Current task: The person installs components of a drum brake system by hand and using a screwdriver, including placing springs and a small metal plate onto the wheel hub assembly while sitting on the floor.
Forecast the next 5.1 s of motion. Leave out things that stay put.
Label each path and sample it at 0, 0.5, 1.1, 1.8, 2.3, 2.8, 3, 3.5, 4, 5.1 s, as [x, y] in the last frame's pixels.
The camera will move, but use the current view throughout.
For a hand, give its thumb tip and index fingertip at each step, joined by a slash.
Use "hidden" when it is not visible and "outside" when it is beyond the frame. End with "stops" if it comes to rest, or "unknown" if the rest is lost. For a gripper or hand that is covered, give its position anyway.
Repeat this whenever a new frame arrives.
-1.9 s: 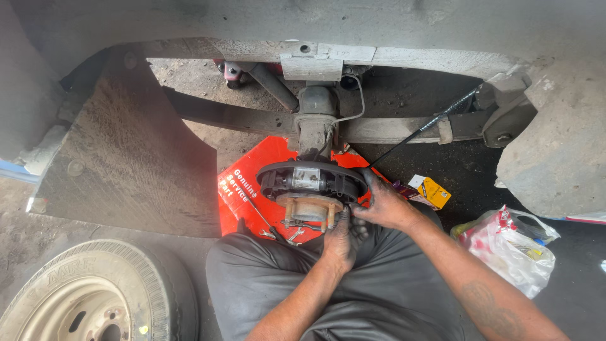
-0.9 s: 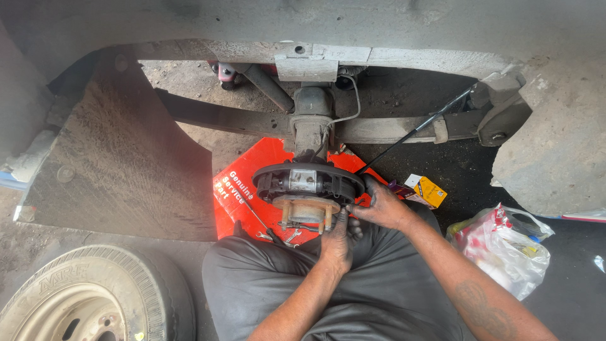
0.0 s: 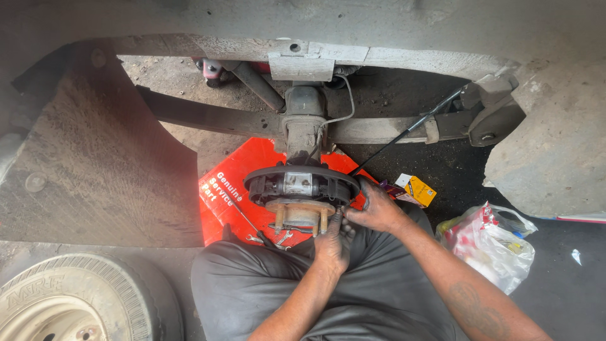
large green-handled flat screwdriver: hidden hidden hidden hidden hidden [331, 225] [326, 233] [308, 265] [321, 267] [330, 268]
left hand: [341, 210]/[339, 212] [340, 210]/[339, 210] [332, 227]/[327, 224] [314, 229]/[315, 228] [320, 229]/[316, 223] [310, 228]/[309, 225] [319, 229]/[315, 215] [294, 302]/[288, 293] [308, 295]/[321, 303] [322, 286]/[340, 299]

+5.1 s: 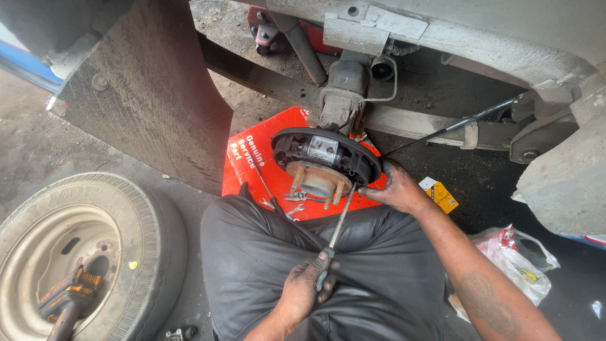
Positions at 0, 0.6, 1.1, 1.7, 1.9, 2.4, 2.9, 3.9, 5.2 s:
large green-handled flat screwdriver: [334, 239] [337, 235] [333, 236] [336, 237] [336, 237] [334, 239] [303, 263] [302, 256] [228, 236]
left hand: [323, 252]/[338, 270] [325, 250]/[336, 266] [322, 250]/[334, 266] [325, 252]/[338, 266] [326, 252]/[339, 264] [323, 252]/[334, 266] [286, 287]/[281, 278] [285, 283]/[285, 280] [225, 268]/[217, 258]
right hand: [360, 193]/[371, 167] [359, 193]/[373, 165] [377, 181]/[380, 160] [371, 170]/[360, 166] [367, 171]/[362, 171] [367, 165]/[360, 161] [356, 201]/[385, 172] [357, 192]/[389, 163] [386, 162]/[392, 159]

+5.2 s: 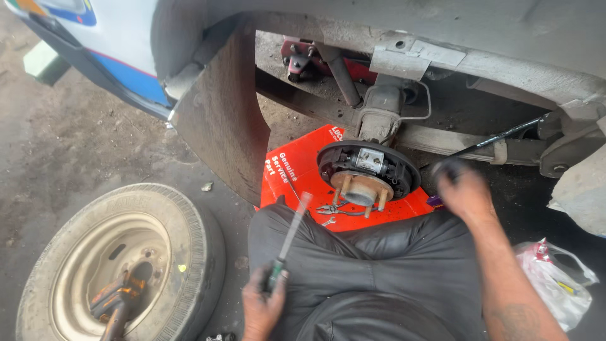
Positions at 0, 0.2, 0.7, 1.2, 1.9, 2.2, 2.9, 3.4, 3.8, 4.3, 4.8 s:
large green-handled flat screwdriver: [287, 243] [264, 237] [251, 260] [251, 245] [250, 226] stops
left hand: [284, 274]/[276, 264] [262, 262]/[254, 256] [257, 258]/[250, 249] [258, 212]/[254, 206] [313, 134]/[300, 115] [330, 143]/[308, 115] [320, 167]/[314, 156] [328, 177]/[327, 166] [332, 175]/[331, 163] [291, 161]/[320, 160] [296, 161]/[309, 154]
right hand: [431, 177]/[435, 174] [457, 154]/[446, 149] [414, 153]/[408, 159] [426, 156]/[416, 165] [417, 155]/[410, 167] [413, 151]/[409, 164] [412, 153]/[405, 167] [412, 154]/[406, 167] [409, 152]/[403, 165] [417, 153]/[407, 164] [421, 158]/[424, 160]

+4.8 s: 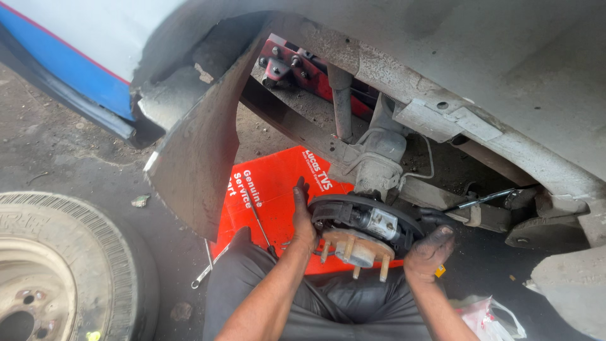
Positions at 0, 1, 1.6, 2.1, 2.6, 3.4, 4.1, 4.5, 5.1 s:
left hand: [293, 189]/[303, 178] [361, 181]/[346, 190] [357, 176]/[338, 191] [353, 171]/[342, 186] [329, 155]/[337, 180] [317, 184]/[324, 183] [301, 220]/[291, 210] [293, 215]/[289, 210] [299, 211]/[297, 209]
right hand: [445, 226]/[436, 220] [443, 237]/[423, 226] [439, 229]/[423, 225] [434, 226]/[419, 222] [468, 234]/[440, 218] [435, 216]/[426, 213] [426, 232]/[416, 227] [346, 239]/[347, 233] [340, 246]/[347, 241]

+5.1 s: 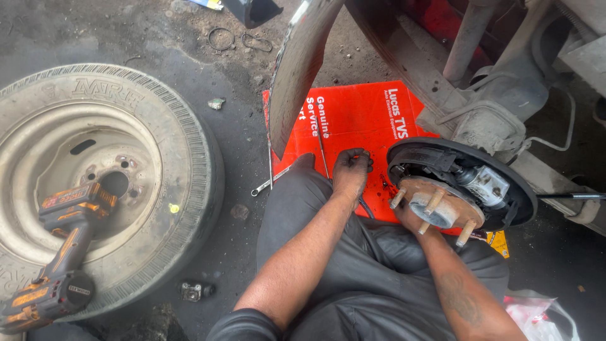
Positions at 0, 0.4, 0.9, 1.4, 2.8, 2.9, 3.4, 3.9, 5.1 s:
thin dark-handled screwdriver: [325, 163] [325, 163] [325, 163] [325, 163] [325, 163] [325, 163] [325, 163] [334, 130] [391, 298]
small brake spring: [358, 157] [357, 159] [357, 168] [394, 213] [418, 248] [419, 249] hidden hidden [428, 230]
left hand: [367, 153]/[363, 152] [367, 156]/[361, 153] [366, 170]/[361, 162] [390, 216]/[390, 216] [368, 189]/[363, 183] [357, 174]/[345, 170] [332, 160]/[332, 162] [339, 143]/[338, 144] [360, 331]/[370, 304]
right hand: [390, 204]/[397, 201] [399, 205]/[406, 196] [400, 215]/[396, 212] [403, 215]/[389, 213] [423, 225]/[415, 226] [420, 225]/[414, 227] [423, 231]/[420, 230] [419, 228]/[416, 225] [425, 232]/[421, 225]

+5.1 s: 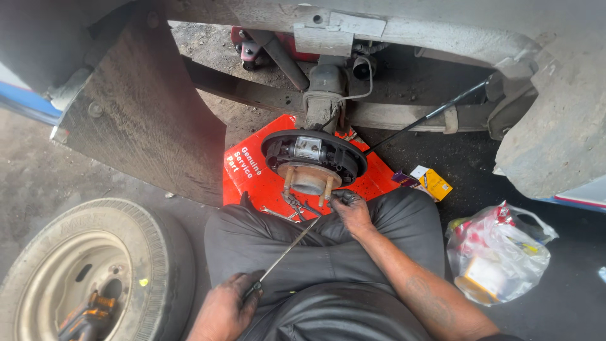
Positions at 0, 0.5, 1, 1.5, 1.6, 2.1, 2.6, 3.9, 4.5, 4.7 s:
thin dark-handled screwdriver: [280, 259] [285, 234] [272, 222] [274, 220] [272, 223] [274, 204] [279, 227] [311, 240] [341, 244] [355, 253]
left hand: [260, 293]/[263, 271] [277, 261]/[280, 241] [260, 242]/[270, 228] [274, 235]/[276, 220] [276, 235]/[276, 221] [276, 214]/[275, 206] [295, 241]/[298, 223] [341, 274]/[339, 274] [359, 264]/[360, 268] [341, 241]/[339, 234]
right hand: [332, 200]/[329, 197] [331, 197]/[330, 196] [330, 194]/[325, 193] [327, 195]/[322, 191] [326, 196]/[320, 193] [322, 192]/[320, 188] [320, 185]/[316, 182] [333, 194]/[319, 197] [347, 204]/[337, 205] [354, 213]/[345, 210]

